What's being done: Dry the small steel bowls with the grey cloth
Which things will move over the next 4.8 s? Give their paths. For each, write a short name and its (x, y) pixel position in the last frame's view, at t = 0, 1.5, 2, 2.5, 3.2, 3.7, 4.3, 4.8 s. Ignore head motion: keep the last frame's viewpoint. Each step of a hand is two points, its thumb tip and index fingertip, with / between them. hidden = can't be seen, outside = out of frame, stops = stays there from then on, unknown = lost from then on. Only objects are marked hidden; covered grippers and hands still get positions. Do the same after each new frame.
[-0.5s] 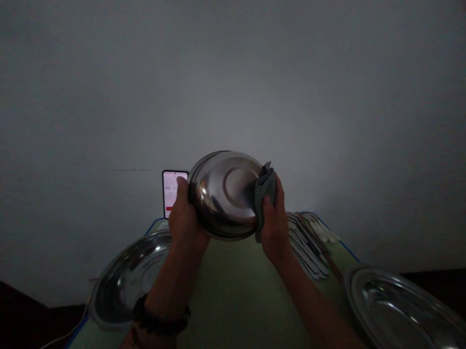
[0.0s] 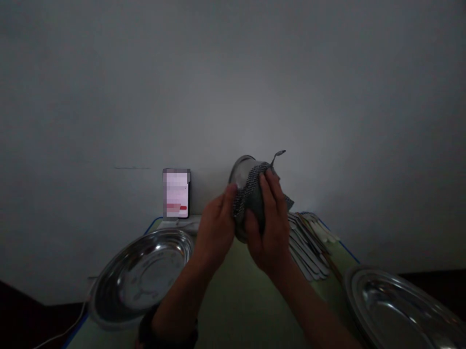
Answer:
small steel bowl: (242, 189) (255, 190) (229, 191) (273, 211) (264, 204) (232, 190) (271, 210) (229, 183)
grey cloth: (256, 197) (304, 195) (284, 199) (273, 198) (254, 197) (231, 215) (259, 192) (253, 201)
left hand: (241, 185)/(251, 208) (248, 209)/(248, 181) (217, 180)/(221, 180) (266, 198)/(258, 181) (238, 187)/(245, 177) (212, 178)/(214, 166) (237, 184)/(249, 177) (203, 175)/(203, 167)
right hand: (249, 213)/(260, 176) (277, 191)/(280, 188) (302, 187)/(290, 190) unknown

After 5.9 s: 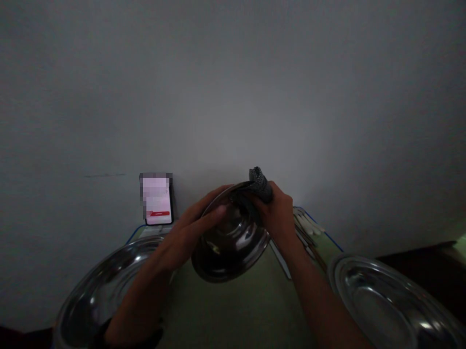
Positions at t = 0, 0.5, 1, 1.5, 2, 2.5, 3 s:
small steel bowl: (230, 233) (231, 188) (205, 220) (228, 187) (205, 245) (217, 201) (213, 214)
grey cloth: (260, 186) (245, 199) (247, 194) (242, 201) (234, 199) (245, 199) (245, 197)
left hand: (228, 207)/(237, 188) (226, 210)/(202, 173) (188, 200)/(200, 179) (225, 204)/(202, 172) (210, 208)/(215, 189) (196, 185)/(197, 175) (199, 199)/(200, 177)
right hand: (248, 192)/(256, 192) (237, 200)/(238, 198) (241, 198)/(245, 188) (230, 200)/(229, 198) (237, 205)/(235, 199) (237, 198)/(234, 205) (240, 201)/(242, 198)

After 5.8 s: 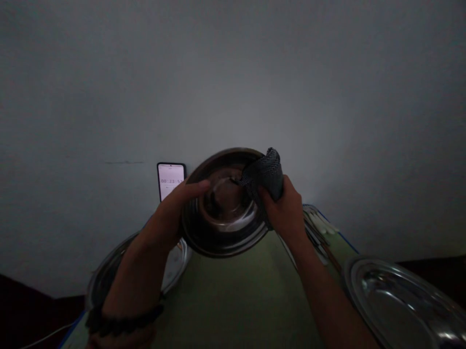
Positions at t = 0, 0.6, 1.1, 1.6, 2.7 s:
small steel bowl: (226, 202) (244, 186) (267, 208) (233, 185) (230, 199)
grey cloth: (265, 180) (264, 182) (262, 195) (225, 206) (259, 193)
left hand: (208, 180)/(215, 184) (222, 177)/(223, 163) (249, 188)/(252, 178) (207, 170)/(216, 174) unknown
right hand: (260, 186)/(266, 185) (255, 191)/(273, 173) (265, 187)/(261, 181) (225, 214)/(221, 211) (251, 211)/(253, 220)

